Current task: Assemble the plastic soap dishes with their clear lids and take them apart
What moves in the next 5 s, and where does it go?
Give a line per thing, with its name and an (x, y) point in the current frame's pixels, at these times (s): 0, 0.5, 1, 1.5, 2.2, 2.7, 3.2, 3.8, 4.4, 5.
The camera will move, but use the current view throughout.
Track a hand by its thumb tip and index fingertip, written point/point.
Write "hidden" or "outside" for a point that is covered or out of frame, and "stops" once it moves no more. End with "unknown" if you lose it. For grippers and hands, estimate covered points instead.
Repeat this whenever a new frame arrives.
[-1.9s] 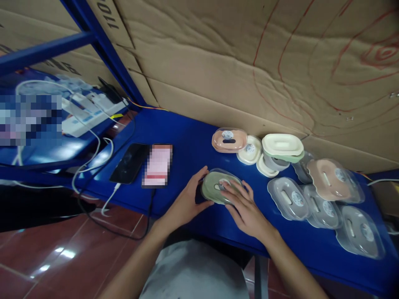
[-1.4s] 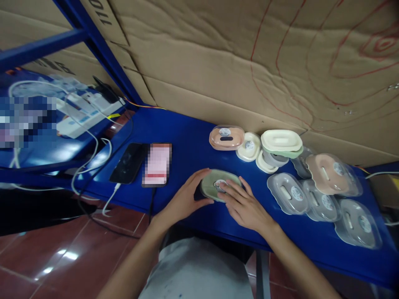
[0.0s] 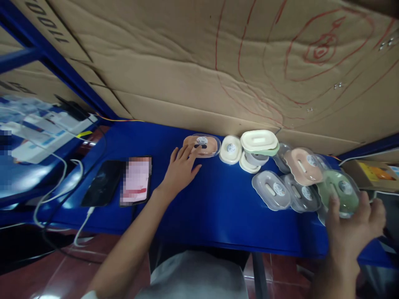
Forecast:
pink oval soap dish body: (201, 146) (200, 150) (199, 166) (194, 180) (187, 183) (211, 194) (214, 202) (206, 196) (198, 201) (197, 202)
clear lid with sticker: (203, 143) (203, 146) (204, 157) (193, 158) (193, 158) (193, 158) (193, 158) (193, 158) (193, 158) (199, 169)
cream oval soap dish base: (259, 140) (259, 140) (259, 140) (259, 140) (221, 193) (223, 207) hidden hidden hidden hidden
cream oval soap dish base: (249, 164) (249, 164) (249, 164) (249, 164) (249, 164) (249, 164) (249, 164) (245, 162) (232, 185) (231, 187)
left hand: (199, 163)/(201, 148) (196, 158)/(197, 148) (199, 185)/(209, 180) (181, 178)/(182, 175) (190, 194)/(181, 171) (201, 211)/(212, 194) (206, 218)/(217, 203) (198, 212)/(208, 200) (193, 217)/(198, 205) (196, 186)/(197, 167)
right hand: (323, 197)/(364, 190) (234, 176)/(231, 159) (221, 181)/(211, 166) (237, 162)/(242, 145) (214, 213)/(209, 204) (225, 209)/(230, 189) (227, 216)/(222, 201) (242, 165)/(242, 159) (245, 209)/(231, 195) (214, 219)/(219, 195)

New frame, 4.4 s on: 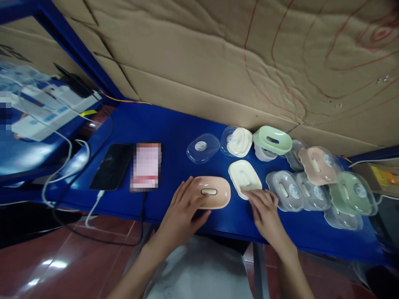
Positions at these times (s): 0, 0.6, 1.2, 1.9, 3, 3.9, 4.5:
pink oval soap dish body: (210, 192) (209, 193) (210, 194) (191, 149) stops
clear lid with sticker: (203, 148) (211, 160) (209, 191) (189, 145) stops
cream oval soap dish base: (245, 179) (246, 181) (246, 181) (235, 183) (215, 184) stops
clear lid with sticker: (233, 140) (233, 140) (233, 140) (233, 140) (218, 183) stops
left hand: (204, 208)/(210, 196) (209, 177)/(211, 158) (206, 210)/(214, 186) (214, 193)/(229, 180) (208, 197)/(213, 177) stops
right hand: (255, 203)/(242, 189) (224, 210)/(233, 188) (225, 211)/(223, 196) (237, 203)/(230, 190) (226, 203)/(212, 191) (222, 204)/(211, 192) (222, 204)/(220, 189)

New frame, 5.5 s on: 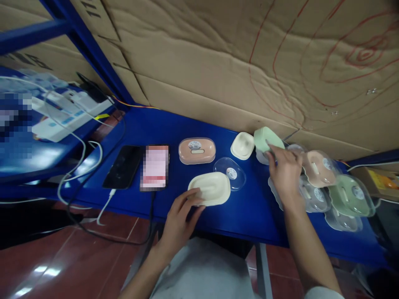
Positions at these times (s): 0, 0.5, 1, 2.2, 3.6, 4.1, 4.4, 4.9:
cream oval soap dish base: (209, 189) (210, 208) hidden hidden hidden hidden hidden hidden
cream oval soap dish base: (243, 146) (243, 146) (243, 146) (243, 146) (243, 146) (242, 149) (234, 175) (230, 203)
clear lid with sticker: (230, 174) (230, 174) (230, 174) (229, 170) (205, 152) (204, 148) stops
green oval soap dish body: (268, 141) (244, 205) (211, 201) (207, 196) (204, 155) (202, 151) stops
gray oval soap dish body: (262, 156) (262, 156) (262, 156) (262, 156) (262, 156) (271, 151) (257, 153) (237, 186)
left hand: (200, 206)/(202, 202) (200, 221)/(205, 215) (195, 220)/(203, 210) (197, 212)/(201, 200) (201, 167)/(199, 148) (237, 166)/(243, 161) (239, 198)/(252, 191) (215, 206)/(229, 197)
right hand: (266, 156)/(265, 148) (242, 223)/(238, 211) (218, 222)/(207, 215) (226, 197)/(222, 185) (248, 163)/(258, 149) (255, 163)/(260, 152) (256, 163)/(253, 153) (243, 206)/(232, 193)

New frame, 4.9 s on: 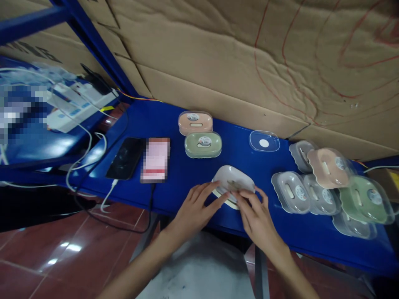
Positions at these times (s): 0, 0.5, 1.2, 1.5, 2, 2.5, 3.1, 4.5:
clear lid with sticker: (204, 142) (204, 142) (204, 142) (204, 142) (204, 142) (204, 142) (204, 142) (213, 137)
green oval soap dish body: (203, 145) (203, 145) (203, 145) (203, 145) (203, 145) (203, 145) (203, 145) (213, 141)
gray oval soap dish body: (234, 184) (221, 190) (219, 188) (216, 189) (216, 189) (216, 189) (217, 192) (241, 140)
clear lid with sticker: (264, 141) (264, 141) (252, 175) (240, 164) (247, 157) (243, 163) (218, 190) (242, 136)
left hand: (213, 202)/(227, 194) (210, 203)/(216, 198) (209, 202)/(213, 196) (206, 203)/(211, 197) (207, 203)/(210, 197) (207, 203)/(210, 196) (208, 205)/(204, 178) (223, 147)/(219, 129)
right hand: (242, 204)/(230, 190) (252, 171)/(248, 157) (256, 190)/(270, 176) (249, 183)/(258, 167) (253, 168)/(251, 164) (243, 172)/(248, 157) (227, 209)/(217, 192) (238, 153)/(249, 135)

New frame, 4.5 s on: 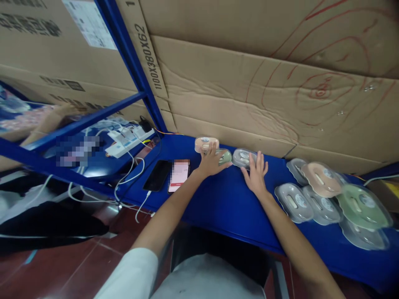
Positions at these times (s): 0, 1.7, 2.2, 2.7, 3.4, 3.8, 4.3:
pink oval soap dish body: (206, 145) (216, 146) (219, 145) (221, 146) (226, 149) (229, 151) (230, 142)
clear lid with sticker: (206, 141) (216, 142) hidden hidden (204, 144) stops
gray oval soap dish body: (244, 159) (249, 159) (249, 159) (248, 158) (248, 161) (246, 158) (251, 153)
clear lid with sticker: (245, 155) (250, 155) (250, 155) (249, 154) (261, 159) (271, 163) (271, 163)
left hand: (231, 164)/(226, 151) (229, 148)/(222, 139) (227, 150)/(222, 139) (224, 152)/(222, 138) unknown

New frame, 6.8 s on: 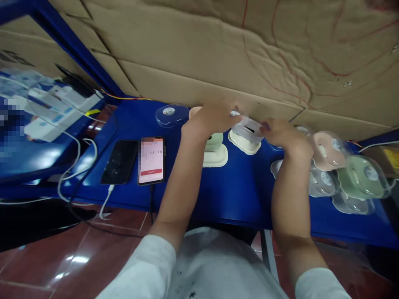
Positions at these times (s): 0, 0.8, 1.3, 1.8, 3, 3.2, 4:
gray oval soap dish body: (248, 129) (244, 133) (241, 136) stops
pink scalloped soap dish body: (328, 151) (290, 131) (256, 114) (239, 101) (237, 111) (243, 114) (243, 114)
clear lid with sticker: (334, 146) (301, 130) (271, 114) hidden (263, 132) stops
cream scalloped soap dish base: hidden hidden (246, 114) (231, 103) (218, 109) hidden hidden
gray scalloped soap dish: (277, 170) (277, 170) (277, 170) (277, 170) (277, 170) (280, 178) (246, 173)
clear lid with sticker: (296, 174) (296, 174) (296, 174) (296, 174) (296, 174) (287, 177) (269, 155)
left hand: (240, 118)/(240, 113) (247, 127)/(247, 121) (254, 127)/(252, 86) (239, 113)/(231, 76) (230, 111)/(227, 100) (245, 117)/(244, 101) (247, 116)/(253, 100)

